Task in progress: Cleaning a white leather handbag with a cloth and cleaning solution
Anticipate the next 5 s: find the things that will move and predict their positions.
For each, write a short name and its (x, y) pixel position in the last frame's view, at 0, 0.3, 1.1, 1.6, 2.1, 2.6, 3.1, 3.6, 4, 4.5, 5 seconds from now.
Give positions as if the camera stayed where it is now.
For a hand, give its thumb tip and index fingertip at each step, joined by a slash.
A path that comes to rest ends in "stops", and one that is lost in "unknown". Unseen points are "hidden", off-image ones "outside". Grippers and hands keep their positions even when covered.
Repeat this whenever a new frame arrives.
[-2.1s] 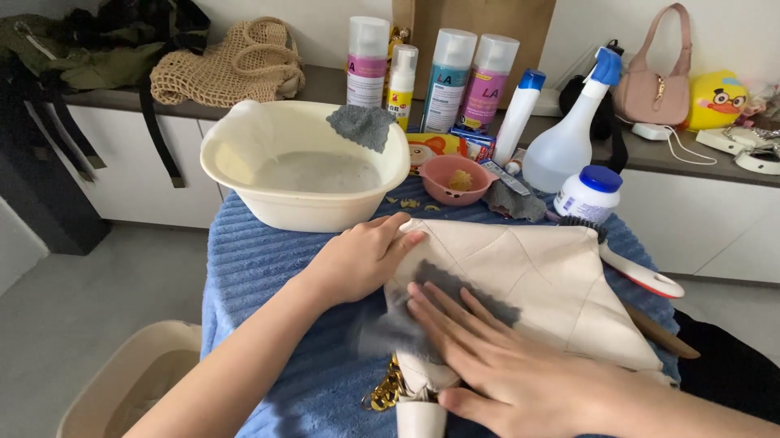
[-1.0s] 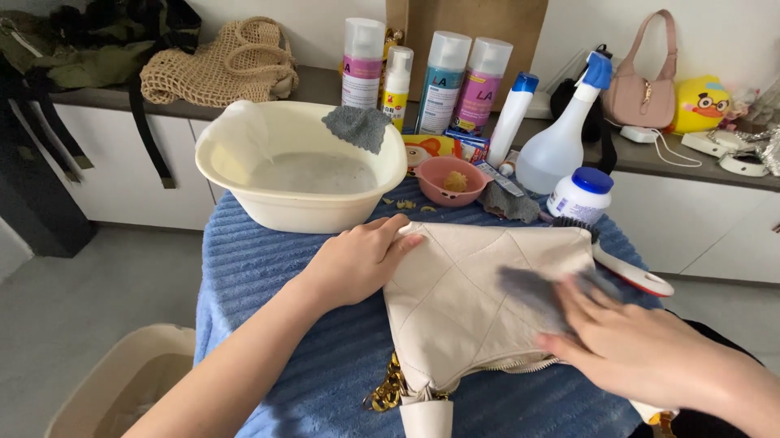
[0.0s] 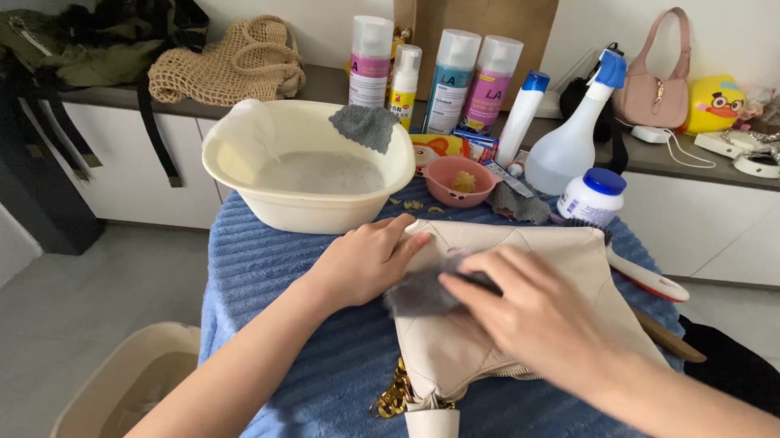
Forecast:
white quilted leather handbag: (487, 322) (484, 321) (528, 267) (504, 304) (503, 302) (507, 299) (503, 299) (507, 308) (494, 276) (511, 237) (494, 287)
gray and pink wiping cloth: (436, 290) (462, 269) (419, 240) (533, 274) (515, 266) (584, 302) (581, 310) (616, 275) (554, 202) (393, 300) (393, 274)
left hand: (425, 237)/(404, 244) (424, 236)/(401, 247) (411, 252)/(404, 233) (424, 244)/(409, 241) (425, 239)/(403, 247) (426, 240)/(400, 249) (399, 221)/(398, 248) (419, 249)/(440, 240) (403, 250)/(398, 251) (386, 285)/(391, 283) (386, 269)/(379, 272)
right hand: (483, 300)/(448, 279) (498, 282)/(468, 269) (433, 276)/(421, 273) (543, 293)/(531, 281) (532, 287)/(512, 274) (580, 312)/(563, 313) (596, 317)/(581, 305) (603, 290)/(603, 256) (555, 220)/(545, 193) (410, 311)/(401, 297) (383, 343)/(374, 288)

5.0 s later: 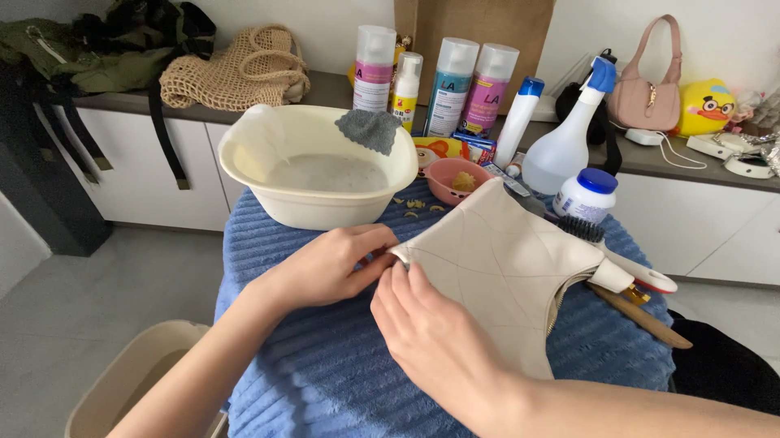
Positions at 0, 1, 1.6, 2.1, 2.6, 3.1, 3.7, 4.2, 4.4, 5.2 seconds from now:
white quilted leather handbag: (494, 274) (490, 260) (491, 274) (485, 281) (517, 232) (502, 267) (481, 261) (474, 260) (476, 259) (461, 268)
gray and pink wiping cloth: (400, 263) (430, 361) (553, 421) (608, 286) (673, 353) outside (631, 267) (647, 277) (635, 270) (616, 285)
left hand: (394, 258)/(387, 261) (388, 259)/(382, 264) (396, 264)/(393, 263) (410, 246)/(422, 229) (430, 138)/(446, 133) (451, 156)/(471, 163) (656, 386)/(625, 322) (580, 323)/(558, 324) (568, 311)/(555, 318) (636, 374)/(615, 306)
right hand: (392, 326)/(382, 276) (462, 380)/(423, 340) (581, 430)/(547, 385) (577, 264)/(586, 244) (659, 320)/(641, 303) (566, 408)/(548, 395) (662, 268)/(653, 267) (665, 286)/(659, 260) (643, 293)/(646, 275) (621, 271)/(604, 265)

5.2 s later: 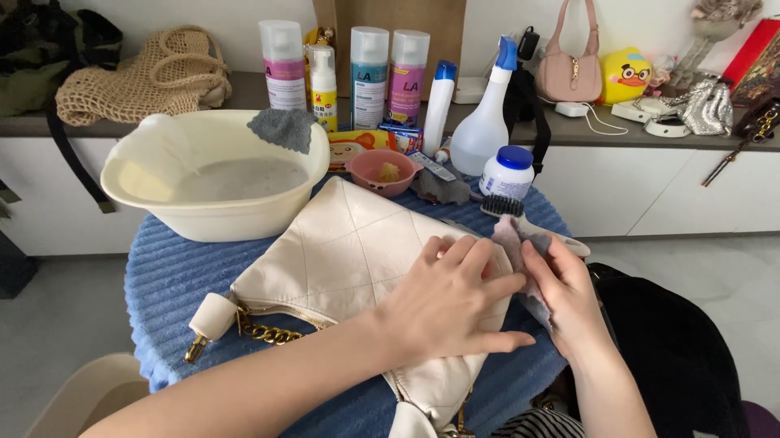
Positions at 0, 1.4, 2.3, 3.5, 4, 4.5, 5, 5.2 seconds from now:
white quilted leather handbag: (366, 262) (363, 255) (363, 252) (360, 248) (393, 273) (385, 281) (372, 263) (384, 268)
gray and pink wiping cloth: (524, 258) (499, 267) (506, 275) (450, 347) (432, 353) (413, 364) (349, 311) (265, 337)
left hand: (530, 343)/(515, 279) (476, 285)/(474, 280) (470, 286)/(473, 276) (473, 273)/(473, 270) (276, 333)/(267, 284) (247, 351)/(238, 321) (253, 392)/(250, 357) (253, 395)/(245, 362)
right hand: (526, 244)/(513, 239) (481, 266)/(465, 239) (492, 278)/(486, 267) (469, 394)/(434, 355) (460, 398)/(414, 359) (434, 386)/(387, 353) (358, 321)/(338, 308) (279, 344)/(251, 335)

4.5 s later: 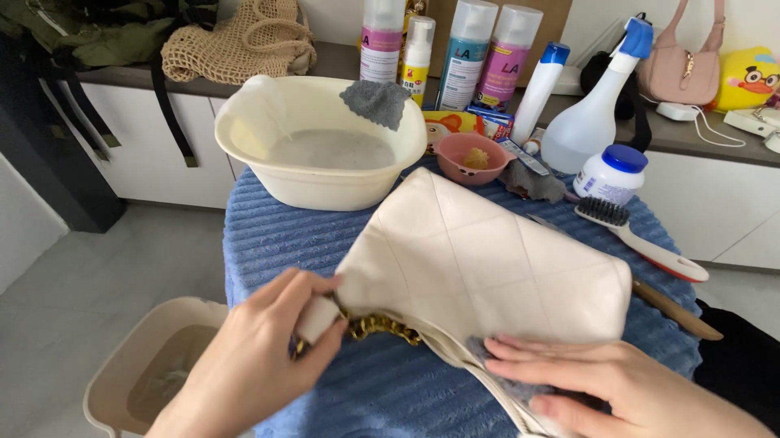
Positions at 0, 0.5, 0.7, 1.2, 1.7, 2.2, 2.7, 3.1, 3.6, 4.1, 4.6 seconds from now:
white quilted leather handbag: (487, 277) (478, 257) (491, 264) (477, 275) (494, 263) (492, 275) (476, 291) (479, 287) (480, 311) (474, 296) (478, 287)
gray and pink wiping cloth: (512, 371) (451, 304) (371, 318) (469, 326) (344, 291) (373, 275) (526, 326) (563, 355) (385, 221) (479, 284) (505, 289)
left hand: (345, 327)/(337, 295) (353, 371)/(353, 335) (352, 373)/(345, 338) (344, 373)/(346, 340) (357, 382)/(361, 333) (352, 391)/(366, 335) (343, 385)/(364, 334) (355, 378)/(365, 336) (361, 383)/(355, 335) stops
right hand: (534, 399)/(482, 354) (461, 316)/(439, 299) (385, 327)/(358, 313) (513, 344)/(465, 341) (407, 311)/(356, 295) (436, 303)/(377, 286) (556, 340)/(527, 351) (607, 376)/(561, 361) (399, 242)/(382, 238) (552, 310)/(502, 300) (560, 321)/(509, 301)

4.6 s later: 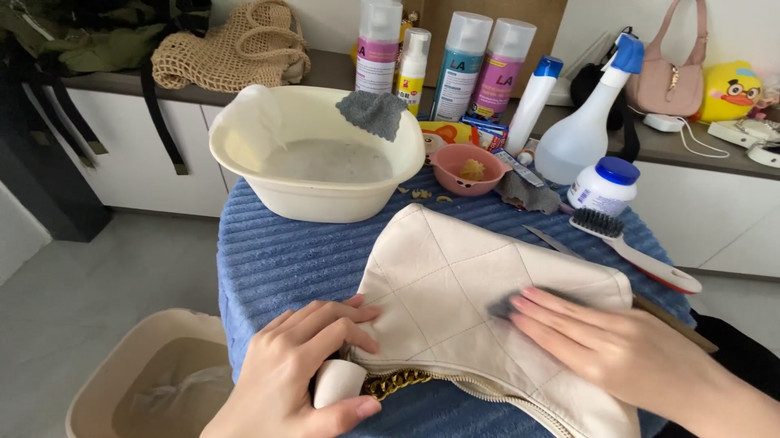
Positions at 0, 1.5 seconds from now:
gray and pink wiping cloth: (514, 304) (552, 299)
right hand: (570, 337)/(519, 317) (599, 330)/(559, 311)

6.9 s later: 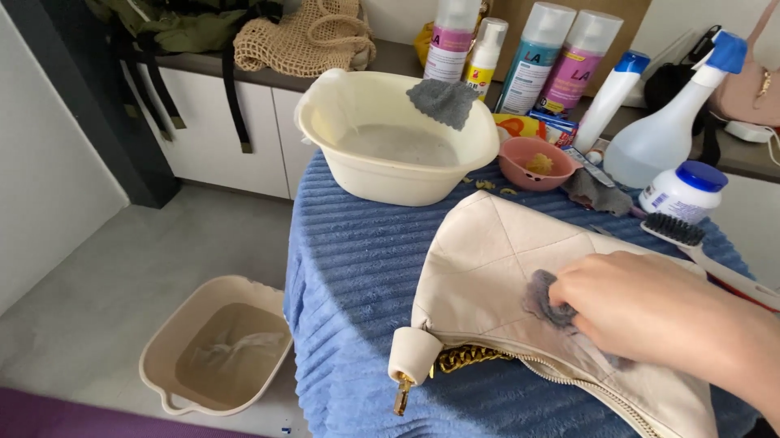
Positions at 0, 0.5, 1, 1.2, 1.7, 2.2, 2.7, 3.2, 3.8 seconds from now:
white quilted leather handbag: (548, 298) (548, 298) (548, 298) (558, 284) (547, 298) (547, 309) (548, 298) (551, 302) (550, 307)
gray and pink wiping cloth: (551, 302) (502, 289) (551, 331) (451, 292) (617, 327) (499, 209) (597, 252) (552, 235) (604, 263)
right hand: (595, 313)/(599, 327) (536, 304)/(502, 296) (583, 356)/(548, 341) (484, 315)/(450, 293) (687, 358)/(638, 313) (533, 231)/(492, 209) (613, 285)/(601, 272) (551, 247)/(546, 233) (604, 252)/(583, 240)

